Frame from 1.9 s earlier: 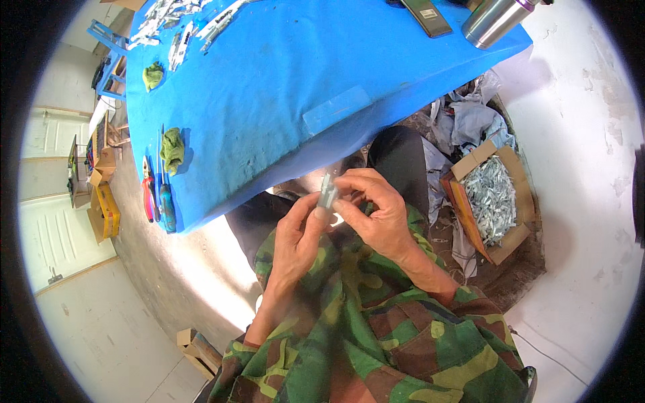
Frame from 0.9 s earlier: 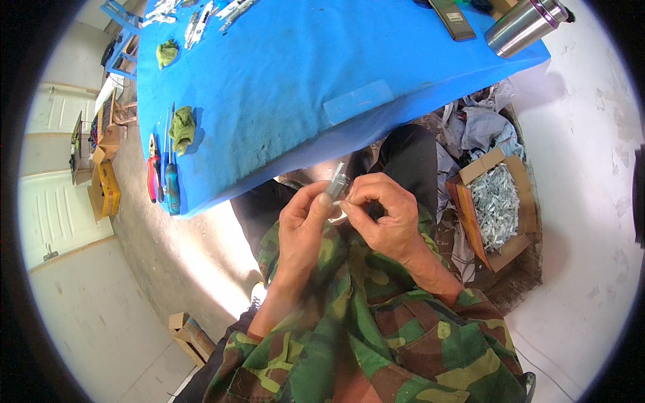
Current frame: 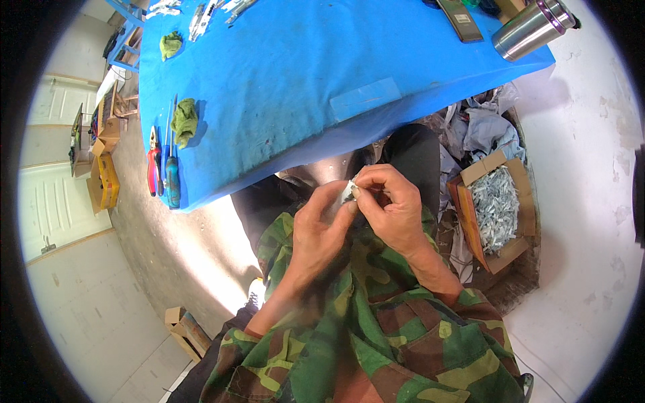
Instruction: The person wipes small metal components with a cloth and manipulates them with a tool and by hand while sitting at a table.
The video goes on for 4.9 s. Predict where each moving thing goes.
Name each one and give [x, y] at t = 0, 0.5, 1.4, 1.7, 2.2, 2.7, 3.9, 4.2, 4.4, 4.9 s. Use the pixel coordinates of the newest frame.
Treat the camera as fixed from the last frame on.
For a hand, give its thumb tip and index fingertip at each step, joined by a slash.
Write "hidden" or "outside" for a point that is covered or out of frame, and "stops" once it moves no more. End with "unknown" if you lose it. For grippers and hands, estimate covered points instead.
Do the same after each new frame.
long silver metal component: [349, 193] [351, 184] [347, 189] [344, 208] [346, 204] [365, 195] [366, 190] [365, 194] [376, 196] [371, 201]
white peeled wrapper strip: [348, 190] [343, 211] [334, 208] [332, 204] [326, 209] [305, 199] hidden hidden hidden hidden
left hand: [350, 203]/[345, 186] [341, 197]/[344, 188] [337, 203]/[330, 207] [334, 202]/[333, 210] [327, 205]/[322, 209] [299, 190]/[298, 175] [382, 175]/[374, 158] [363, 187]/[356, 175] [368, 197]/[360, 180] [366, 195]/[361, 183]
right hand: [356, 191]/[359, 182] [346, 197]/[359, 169] [343, 193]/[339, 173] [354, 188]/[339, 185] [357, 182]/[353, 185] [383, 168]/[373, 168] [382, 164]/[371, 165] [381, 165]/[369, 165] [393, 165]/[378, 161] [377, 178]/[362, 172]

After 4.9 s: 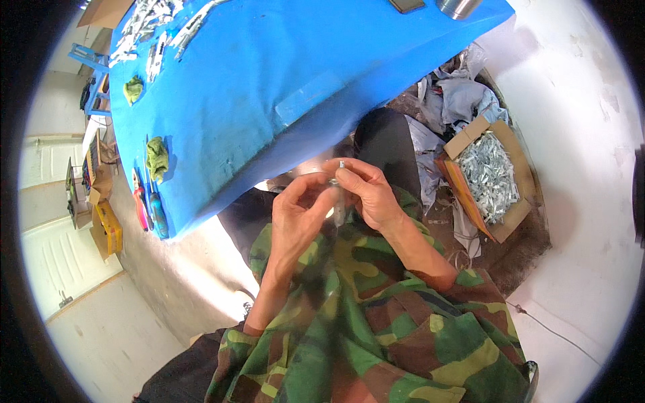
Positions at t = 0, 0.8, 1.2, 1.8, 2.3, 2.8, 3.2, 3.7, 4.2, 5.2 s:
long silver metal component: [340, 196] [344, 194] [337, 190] [342, 186] [298, 169] [256, 140] [258, 91] [263, 103] [261, 106] [249, 113]
small dark metal piece: hidden [264, 178] [293, 139] hidden hidden hidden hidden hidden hidden hidden
left hand: [333, 192]/[328, 180] [248, 176]/[248, 167] [292, 153]/[289, 133] [305, 186]/[305, 176] [306, 191]/[302, 179] [241, 175]/[235, 163] [222, 173]/[215, 164] [223, 165]/[222, 160] [223, 161]/[221, 155] [217, 157]/[218, 158]
right hand: [340, 172]/[325, 169] [352, 158]/[335, 158] [346, 160]/[334, 163] [352, 152]/[339, 151] [293, 152]/[283, 148] [246, 122]/[244, 133] [252, 96]/[256, 101] [258, 111]/[263, 108] [256, 116]/[260, 107] [249, 122]/[250, 111]

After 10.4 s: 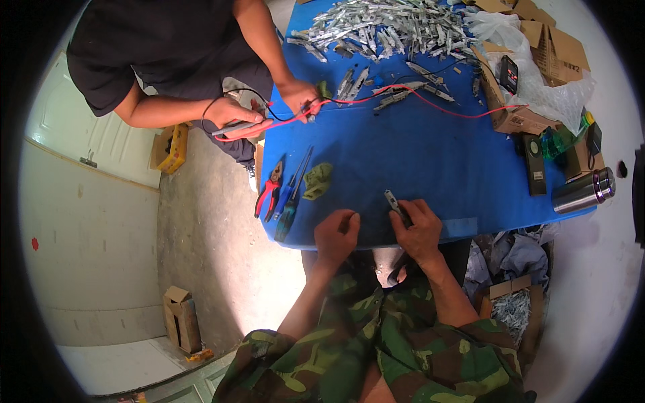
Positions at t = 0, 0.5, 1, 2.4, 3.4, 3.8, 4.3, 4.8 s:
left hand: [357, 216]/[353, 214] [355, 214]/[351, 214] [353, 215]/[350, 214] [354, 215]/[352, 214] [355, 216]/[351, 213] [351, 217]/[348, 215] [347, 215]/[344, 215] [340, 215]/[337, 217]

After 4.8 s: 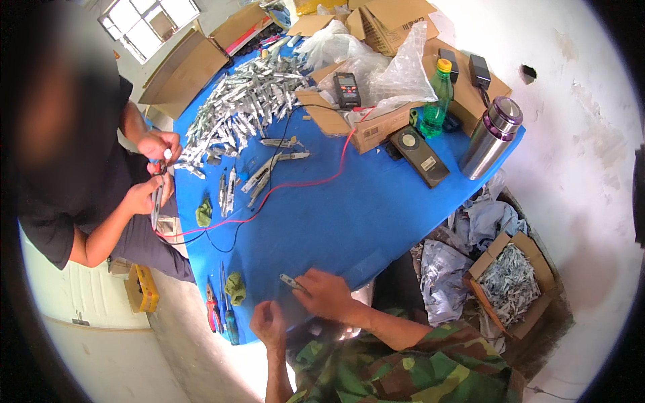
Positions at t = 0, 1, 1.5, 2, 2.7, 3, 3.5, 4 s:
long silver metal component: [293, 284] [290, 284] [292, 283] [297, 282] [299, 279] [303, 280] stops
left hand: [272, 303]/[272, 305] [272, 303]/[271, 307] [272, 302]/[271, 305] [276, 299]/[274, 302] [281, 298]/[279, 301] stops
right hand: [297, 291]/[300, 283] [295, 293]/[300, 286] [296, 292]/[300, 285] [300, 289]/[301, 280] [300, 285]/[302, 276] [302, 284]/[304, 275] stops

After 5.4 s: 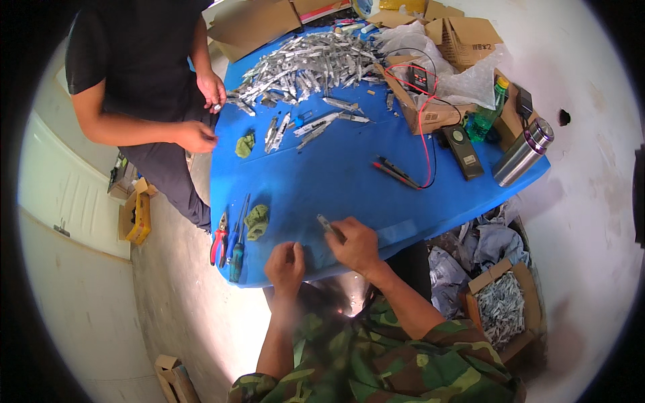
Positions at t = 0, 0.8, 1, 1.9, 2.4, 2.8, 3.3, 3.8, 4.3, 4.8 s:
long silver metal component: [330, 228] [348, 223] [349, 224] [397, 198] [383, 207] [390, 206] [386, 201] [378, 204] [386, 195] [381, 225]
right hand: [330, 233]/[333, 225] [354, 214]/[337, 216] [354, 217]/[338, 217] [398, 195]/[393, 193] [380, 212]/[382, 204] [388, 210]/[387, 205] [389, 205]/[382, 202] [384, 208]/[378, 205] [389, 198]/[380, 200] [383, 217]/[371, 214]

